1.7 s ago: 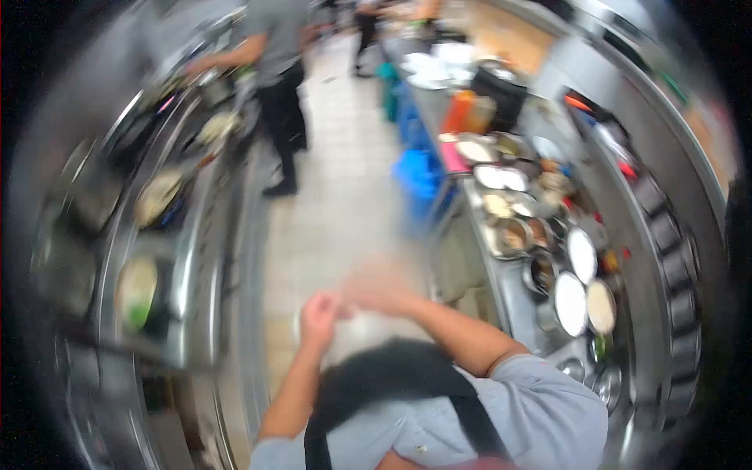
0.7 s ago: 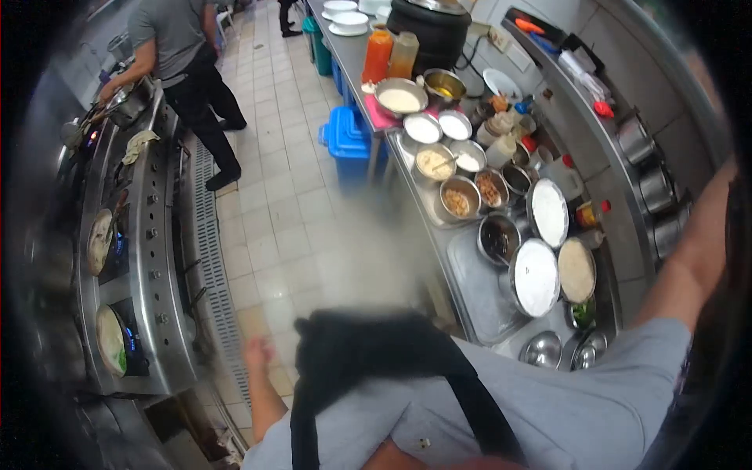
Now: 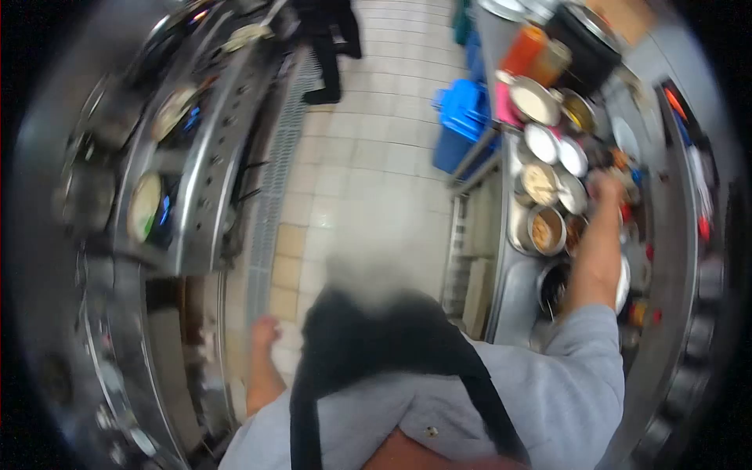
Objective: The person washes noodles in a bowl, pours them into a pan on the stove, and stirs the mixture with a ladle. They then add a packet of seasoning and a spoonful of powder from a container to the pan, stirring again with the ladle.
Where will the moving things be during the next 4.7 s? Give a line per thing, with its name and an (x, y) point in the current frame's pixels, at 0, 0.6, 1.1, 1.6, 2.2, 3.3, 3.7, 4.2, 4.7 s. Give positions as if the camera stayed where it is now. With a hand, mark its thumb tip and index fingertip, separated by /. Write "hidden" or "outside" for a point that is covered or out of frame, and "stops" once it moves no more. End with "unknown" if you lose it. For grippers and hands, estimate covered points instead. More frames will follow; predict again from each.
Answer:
seasoning shaker bottle: (616, 183) (627, 163) (207, 209) (144, 251) (132, 245) (142, 241) (158, 195) (338, 177) (615, 157)
left hand: (274, 316)/(274, 315) (280, 318)/(277, 320) (226, 240)/(214, 189) (149, 262)/(140, 260) (139, 257)/(134, 245) (142, 232)/(143, 241) (168, 206)/(158, 199) (334, 210)/(345, 161) (331, 179)/(321, 157)
right hand: (594, 173)/(601, 179) (615, 150)/(635, 152) (230, 198)/(232, 144) (184, 218)/(192, 180) (211, 223)/(216, 192) (387, 183)/(393, 164) (317, 195)/(324, 172) (340, 180)/(364, 147) (608, 161)/(633, 158)

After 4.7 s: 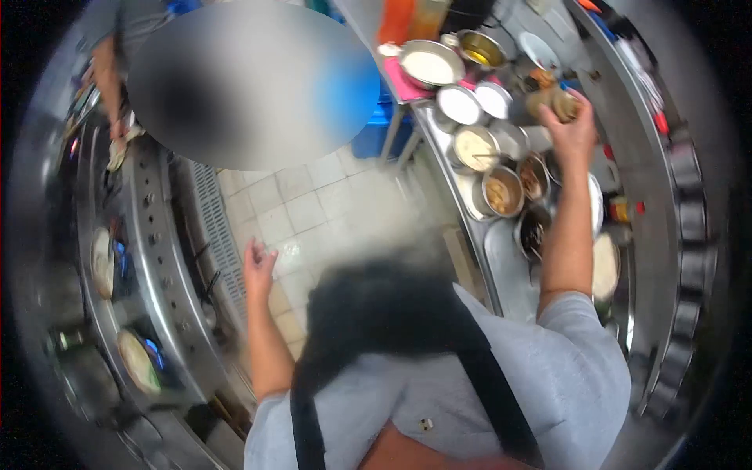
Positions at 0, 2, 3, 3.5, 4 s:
steel ladle with wooden handle: hidden (106, 251) (95, 234) (97, 217) (101, 234)
left hand: (275, 253)/(253, 236) (296, 309)/(298, 309) (280, 308)/(278, 308) (239, 305)/(252, 309) (256, 310)/(268, 313)
right hand: (542, 105)/(568, 88) (106, 242)/(112, 248) (94, 224)/(95, 231) (104, 211)/(99, 214) (99, 220)/(99, 227)

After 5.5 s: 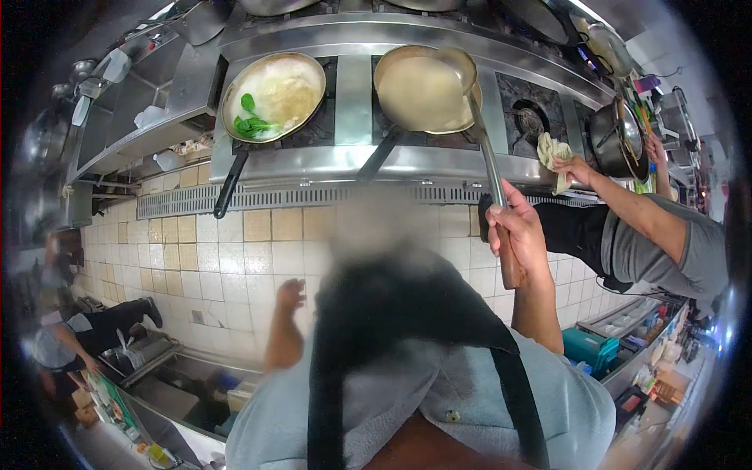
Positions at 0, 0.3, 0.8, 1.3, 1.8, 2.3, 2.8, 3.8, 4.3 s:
steel ladle with wooden handle: (489, 159) (483, 147) (453, 162) (480, 166) (461, 152) stops
left hand: (300, 280)/(299, 278) (297, 272)/(296, 272) (289, 283)/(289, 282) (275, 282)/(274, 280) (309, 344)/(306, 342) (296, 341)/(295, 338) (285, 359)/(283, 357) (292, 348)/(290, 343) (299, 335)/(296, 333)
right hand: (495, 206)/(492, 179) (473, 190)/(480, 163) (478, 186)/(463, 178) (466, 213)/(472, 184) (465, 201)/(472, 170) (461, 190)/(475, 168) (399, 247)/(405, 233) (423, 263)/(430, 253) (438, 256)/(446, 248)

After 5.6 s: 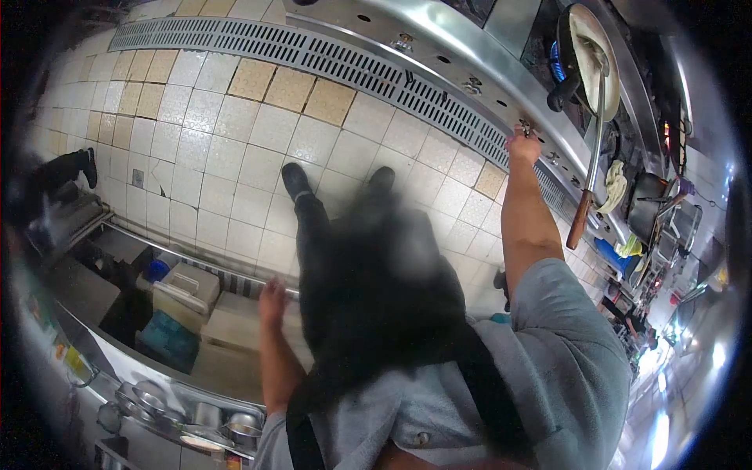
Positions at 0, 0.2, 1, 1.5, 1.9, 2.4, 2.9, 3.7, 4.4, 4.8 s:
left hand: (281, 279)/(276, 274) (283, 281)/(279, 277) (284, 281)/(280, 276) (290, 280)/(283, 269) (289, 276)/(284, 271) (280, 273)/(271, 260) (230, 240)/(228, 233) (232, 207)/(234, 200) (166, 139)/(169, 133) (144, 83)/(154, 82)
right hand: (516, 122)/(522, 124) (516, 123)/(522, 127) (515, 121)/(521, 125) (514, 123)/(519, 125) (517, 122)/(522, 123) (517, 193)/(515, 190) (579, 231)/(573, 227) (572, 170)/(577, 169) (578, 68)/(588, 70) outside

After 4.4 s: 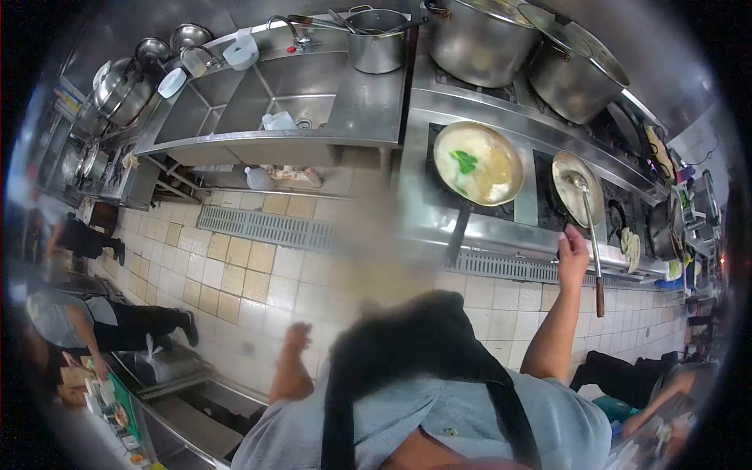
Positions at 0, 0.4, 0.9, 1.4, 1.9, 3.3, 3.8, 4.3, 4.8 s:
steel ladle with wooden handle: (335, 26) (335, 26) (335, 26) (337, 27) (331, 16) (482, 207) (473, 215) (490, 231) (479, 224)
left hand: (310, 326)/(308, 321) (294, 285)/(297, 284) (252, 101)/(271, 101) (311, 2)/(324, 13) (282, 25)/(286, 24) (299, 248)/(302, 239) (297, 237)/(295, 236) (297, 246)/(301, 238) (304, 239)/(304, 237)
right hand: (562, 232)/(568, 224) (494, 184)/(497, 174) (428, 161)/(433, 151) (403, 206)/(417, 202) (394, 205)/(409, 204) (459, 220)/(470, 213) (477, 220)/(473, 216) (469, 248)/(485, 239) (485, 236)/(479, 229)

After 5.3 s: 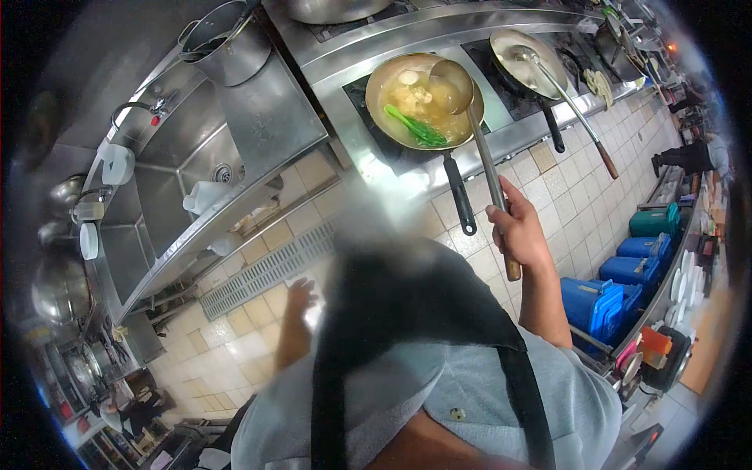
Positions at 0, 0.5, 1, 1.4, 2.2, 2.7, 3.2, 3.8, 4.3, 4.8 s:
steel ladle with wooden handle: (488, 162) (468, 156) (470, 162) (494, 146) (579, 269) (606, 292) (633, 324) (632, 373) stops
left hand: (311, 280)/(309, 277) (313, 272)/(311, 269) (316, 285)/(316, 281) (307, 255)/(305, 251) (528, 303)/(535, 296) (594, 303)/(590, 302) (630, 325)/(623, 322) (630, 375)/(625, 368) unknown
right hand: (491, 208)/(496, 179) (479, 198)/(484, 167) (485, 207)/(483, 178) (487, 231)/(510, 194) (549, 308)/(562, 288) (585, 345)/(595, 335) (588, 420)/(583, 422) (601, 423)/(597, 420) (594, 425)/(593, 420) (592, 423)/(592, 419)

